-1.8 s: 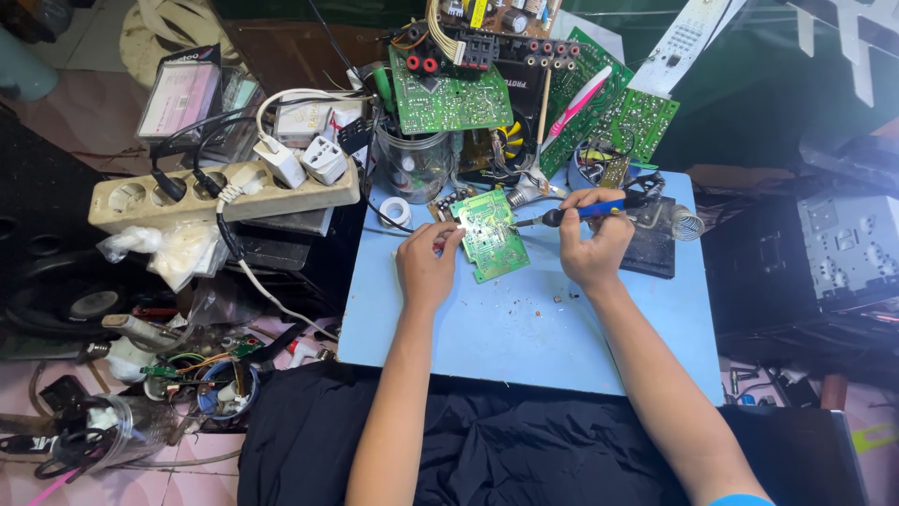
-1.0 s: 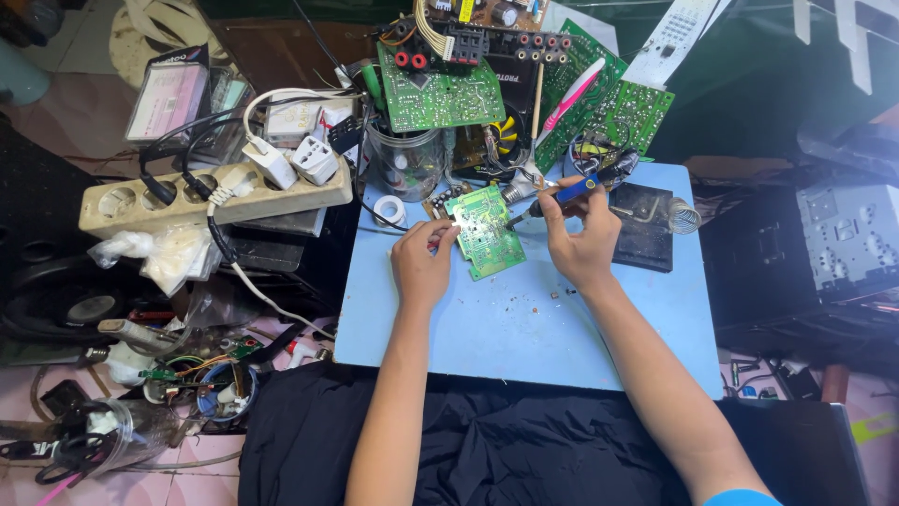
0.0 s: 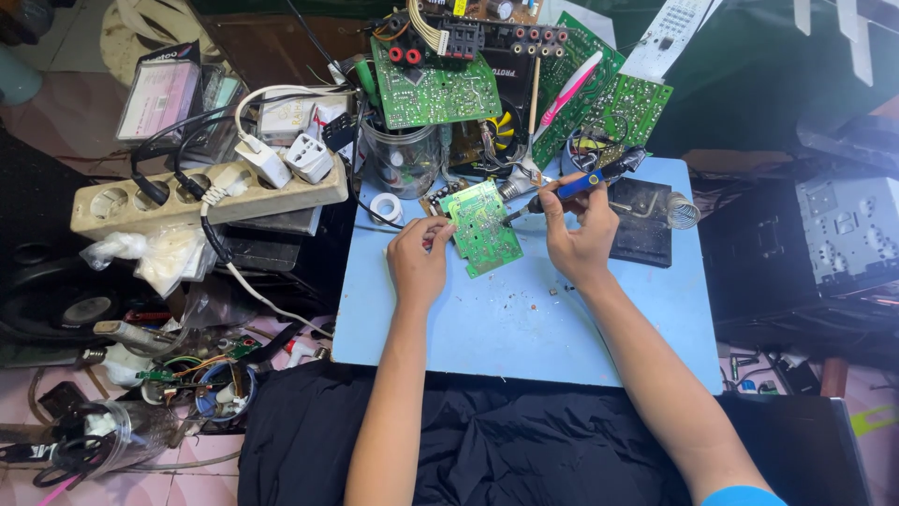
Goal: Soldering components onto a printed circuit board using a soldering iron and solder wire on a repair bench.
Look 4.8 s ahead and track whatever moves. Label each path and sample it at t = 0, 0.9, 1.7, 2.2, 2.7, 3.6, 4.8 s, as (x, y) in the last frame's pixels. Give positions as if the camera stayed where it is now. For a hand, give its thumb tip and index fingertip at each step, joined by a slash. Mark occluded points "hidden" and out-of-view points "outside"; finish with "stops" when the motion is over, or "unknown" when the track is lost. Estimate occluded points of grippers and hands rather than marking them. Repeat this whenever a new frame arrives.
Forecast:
right hand: (545, 190)/(563, 185) (560, 188)/(570, 185) stops

